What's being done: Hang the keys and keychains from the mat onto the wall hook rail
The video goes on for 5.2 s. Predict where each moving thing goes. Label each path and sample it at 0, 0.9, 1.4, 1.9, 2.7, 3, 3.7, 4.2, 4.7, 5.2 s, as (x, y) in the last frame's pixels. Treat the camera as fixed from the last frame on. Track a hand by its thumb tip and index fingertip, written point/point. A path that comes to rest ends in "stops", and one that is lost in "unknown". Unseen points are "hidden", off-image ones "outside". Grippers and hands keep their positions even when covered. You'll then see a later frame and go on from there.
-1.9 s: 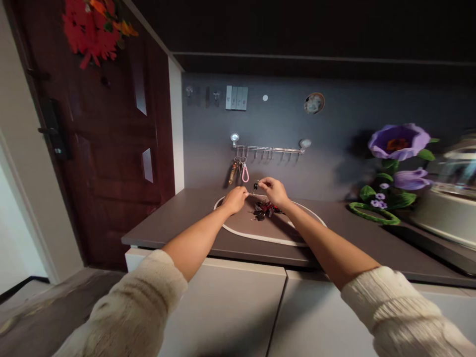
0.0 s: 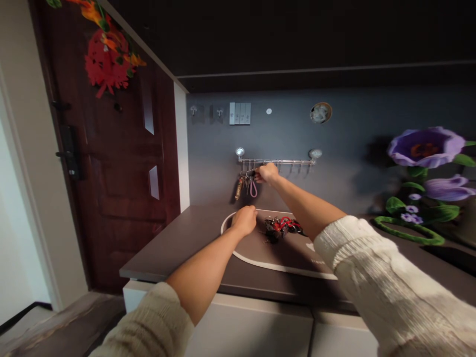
silver key on a ring: hidden hidden hidden hidden (270, 223) (270, 220) (272, 220) (271, 199) (266, 182) (263, 176)
left hand: (255, 211)/(254, 215) (259, 215)/(260, 217) (264, 224)/(269, 222) (267, 227)/(269, 228) (261, 214)/(262, 216) (262, 211)/(262, 212) (265, 214)/(266, 216) (258, 216)/(259, 218) stops
right hand: (255, 170)/(254, 171) (260, 180)/(259, 181) (274, 205)/(273, 208) (275, 220)/(270, 217) (270, 221)/(266, 220) (267, 216)/(267, 217) (270, 212)/(272, 213) (272, 196)/(273, 198) (267, 175)/(267, 178) (264, 169)/(262, 169)

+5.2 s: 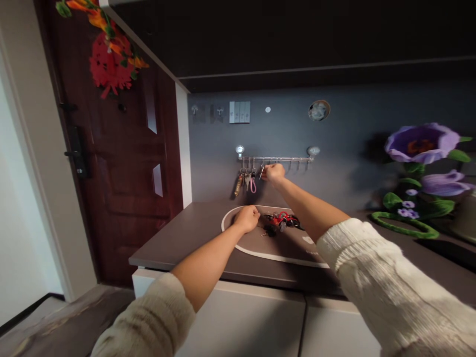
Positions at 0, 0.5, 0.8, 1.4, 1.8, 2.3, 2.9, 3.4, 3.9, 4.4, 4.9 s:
black-headed keys on a ring: hidden hidden hidden hidden (268, 231) (268, 231) (266, 221) (268, 216) (270, 217) (270, 218) (274, 197)
left hand: (258, 214)/(258, 217) (258, 215)/(258, 218) (259, 216)/(260, 218) (268, 223)/(268, 222) (268, 223)/(273, 223) (271, 224)/(272, 228) (266, 214)/(266, 217) (267, 209)/(266, 210) (271, 212)/(268, 212) (268, 210)/(267, 210) (263, 213)/(264, 215)
right hand: (264, 166)/(262, 167) (265, 172)/(262, 173) (266, 175)/(263, 177) (275, 203)/(271, 203) (280, 215)/(276, 216) (280, 216)/(276, 216) (277, 212)/(273, 212) (270, 212)/(268, 213) (270, 212)/(271, 214) (272, 210)/(274, 212) (275, 191)/(277, 193)

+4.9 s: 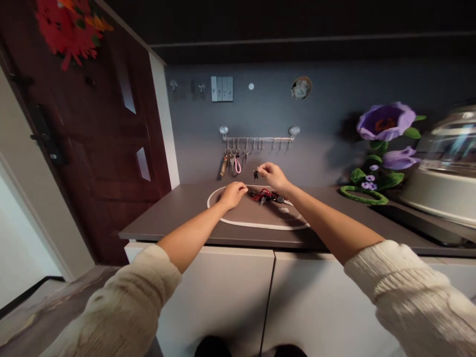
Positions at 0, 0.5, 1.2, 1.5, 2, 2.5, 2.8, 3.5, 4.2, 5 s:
black-headed keys on a ring: (256, 175) (254, 154) stops
left hand: (246, 189)/(248, 191) (246, 191)/(248, 194) (246, 193)/(249, 195) (246, 192)/(248, 195) (245, 194)/(248, 196) (245, 194)/(248, 194) (248, 190)/(250, 190) (252, 190)/(251, 193) (249, 187)/(251, 189) (256, 177)/(257, 178)
right hand: (258, 169)/(260, 171) (258, 148)/(257, 150) (257, 150)/(255, 152) (257, 152)/(255, 153) (257, 154)/(256, 154) (260, 159)/(261, 160) (265, 169)/(263, 169) (267, 186)/(263, 185) (267, 186)/(263, 185) (264, 179)/(261, 180)

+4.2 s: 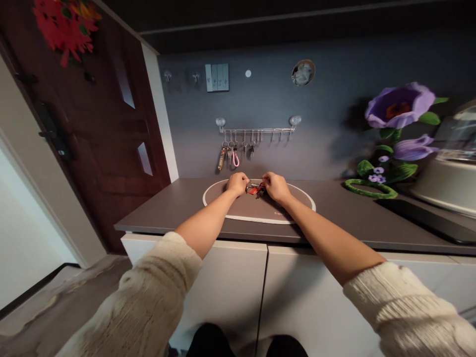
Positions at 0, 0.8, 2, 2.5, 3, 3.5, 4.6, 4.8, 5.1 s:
bunch of silver keys: (249, 185) (253, 177) (258, 167) (256, 150) (255, 147) (257, 151) stops
left hand: (248, 181)/(249, 183) (253, 170)/(254, 171) (251, 170)/(254, 172) (249, 177)/(251, 179) (249, 176)/(251, 179) (248, 176)/(251, 179) (252, 176)/(254, 176) (254, 178)/(257, 178) (255, 181)/(257, 182)
right hand: (265, 180)/(261, 179) (261, 172)/(259, 174) (261, 159)/(263, 162) (260, 143)/(262, 145) (261, 140)/(261, 141) (262, 144)/(261, 144) (265, 158)/(263, 159) (265, 170)/(264, 172) (266, 185)/(263, 186)

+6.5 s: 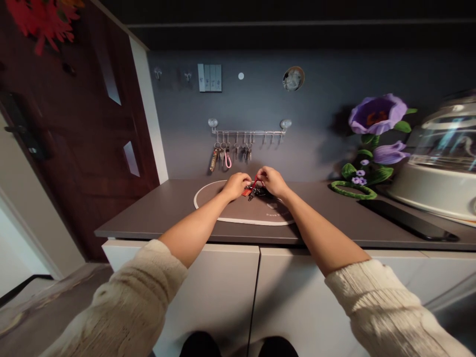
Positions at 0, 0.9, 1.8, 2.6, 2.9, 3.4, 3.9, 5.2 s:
red strap keychain with keys: (255, 185) (253, 180) (249, 179) (255, 168) (258, 156) (256, 151) (257, 152) (254, 155)
left hand: (249, 182)/(252, 183) (254, 176)/(255, 179) (251, 166)/(252, 166) (245, 163)/(246, 165) (243, 171)/(245, 174) (242, 175)/(244, 177) (242, 175)/(244, 177) (250, 182)/(253, 181)
right hand: (260, 176)/(257, 178) (256, 169)/(257, 169) (251, 172)/(249, 173) (254, 163)/(254, 165) (256, 149)/(258, 152) (255, 143)/(254, 144) (255, 149)/(256, 150) (258, 161)/(257, 162)

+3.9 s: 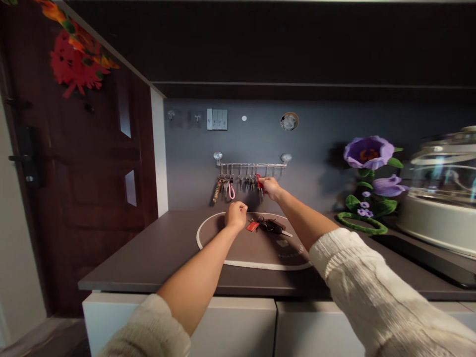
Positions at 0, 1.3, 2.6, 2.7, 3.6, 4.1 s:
black car key bunch: (274, 227) (274, 227) (267, 225) (266, 224) (264, 220) (266, 220)
left hand: (246, 207)/(248, 209) (254, 215)/(257, 214) (256, 211)/(260, 212) (256, 209)/(261, 210) (258, 201)/(260, 201) (259, 202)/(261, 201)
right hand: (257, 180)/(258, 182) (262, 193)/(261, 194) (270, 217)/(265, 216) (269, 216)/(265, 214) (264, 210)/(262, 209) (266, 208)/(264, 208)

